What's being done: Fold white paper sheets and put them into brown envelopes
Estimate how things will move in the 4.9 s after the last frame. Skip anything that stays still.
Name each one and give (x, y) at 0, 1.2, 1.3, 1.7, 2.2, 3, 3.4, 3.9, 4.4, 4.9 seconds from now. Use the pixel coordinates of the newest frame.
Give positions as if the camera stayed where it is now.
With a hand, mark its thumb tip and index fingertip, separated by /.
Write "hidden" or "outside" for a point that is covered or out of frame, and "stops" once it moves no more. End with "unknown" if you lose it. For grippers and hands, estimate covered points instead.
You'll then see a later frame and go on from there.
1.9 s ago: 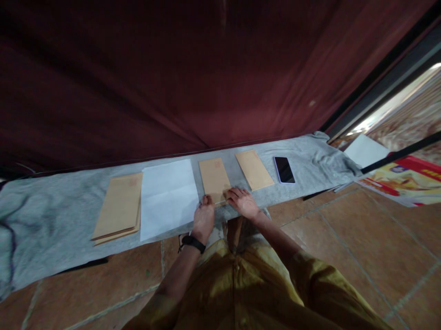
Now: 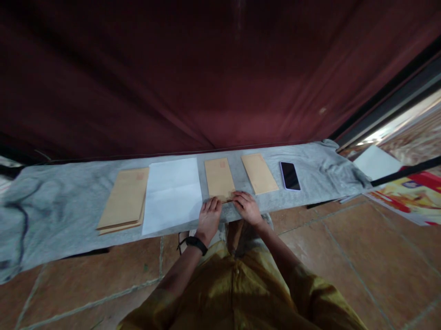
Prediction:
left hand: (216, 209)/(222, 204) (218, 205)/(221, 199) (216, 205)/(221, 199) (216, 206)/(220, 197) (231, 217)/(232, 204) (232, 216)/(233, 203) (232, 216)/(233, 203) (233, 216)/(233, 203) (232, 216)/(230, 203) (229, 215)/(228, 201)

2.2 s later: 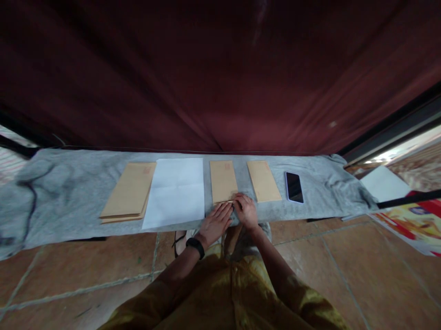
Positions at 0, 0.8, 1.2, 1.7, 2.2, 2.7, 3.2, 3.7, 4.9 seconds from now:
left hand: (231, 221)/(234, 209) (232, 221)/(235, 208) (233, 220)/(234, 208) (233, 220)/(235, 208) (232, 220)/(232, 207) (230, 220)/(230, 205) (224, 216)/(223, 204) (224, 217)/(223, 203) (233, 216)/(232, 201)
right hand: (235, 202)/(233, 201) (235, 201)/(233, 200) (237, 201)/(234, 199) (239, 201)/(235, 197) (232, 213)/(228, 202) (232, 213)/(231, 202) (240, 208)/(238, 199) unknown

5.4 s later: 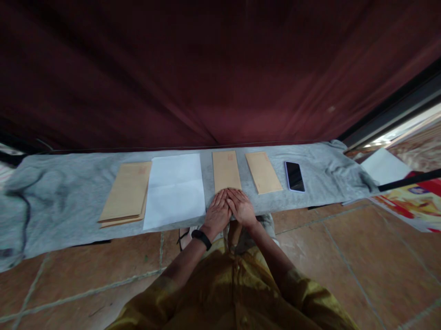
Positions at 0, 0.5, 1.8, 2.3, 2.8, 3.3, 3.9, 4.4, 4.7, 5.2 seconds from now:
right hand: (229, 201)/(225, 191) (232, 203)/(230, 191) (238, 202)/(237, 191) (226, 203)/(224, 191) (234, 203)/(233, 191) (236, 202)/(236, 190) (238, 202)/(237, 191) (237, 200)/(236, 188) (224, 194)/(222, 185) (223, 183)/(220, 177)

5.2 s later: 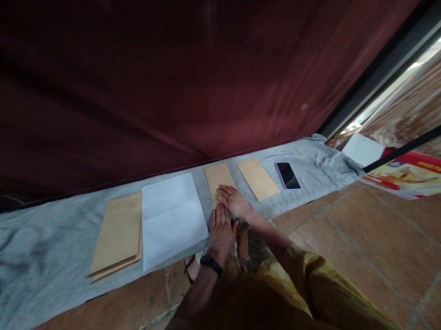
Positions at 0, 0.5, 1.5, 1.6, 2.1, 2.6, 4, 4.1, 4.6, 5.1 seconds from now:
brown envelope: (221, 185) (221, 184) (222, 185) (222, 185) (222, 186) (223, 186) (231, 188) (232, 188) (229, 188) (228, 188)
right hand: (221, 198)/(217, 192) (218, 185)/(214, 180) (236, 218)/(231, 205) (236, 218)/(232, 205) (236, 218)/(232, 205) (236, 217)/(233, 204) (238, 208)/(242, 213) (238, 209)/(239, 212) (243, 214)/(237, 210) (240, 218)/(233, 208)

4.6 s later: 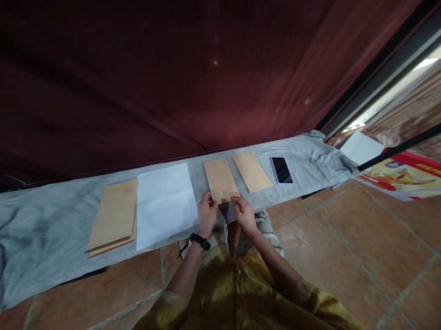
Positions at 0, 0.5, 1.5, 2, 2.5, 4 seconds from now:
left hand: (217, 202)/(213, 194) (217, 204)/(216, 198) (230, 214)/(230, 200) (231, 215)/(228, 200) (226, 216)/(219, 202) (225, 205)/(219, 193)
right hand: (234, 205)/(228, 200) (230, 208)/(225, 199) (232, 201)/(229, 194) (235, 198)/(232, 190) (237, 199)/(234, 190) (231, 202)/(227, 194)

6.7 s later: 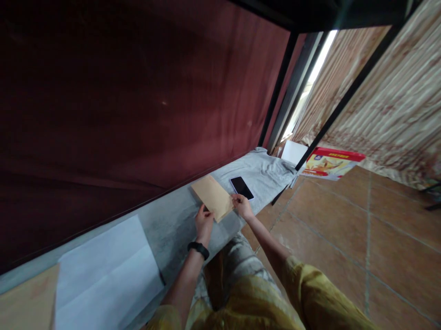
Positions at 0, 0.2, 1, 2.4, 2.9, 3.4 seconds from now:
right hand: (233, 201)/(230, 201) (235, 201)/(231, 199) (237, 209)/(233, 204) stops

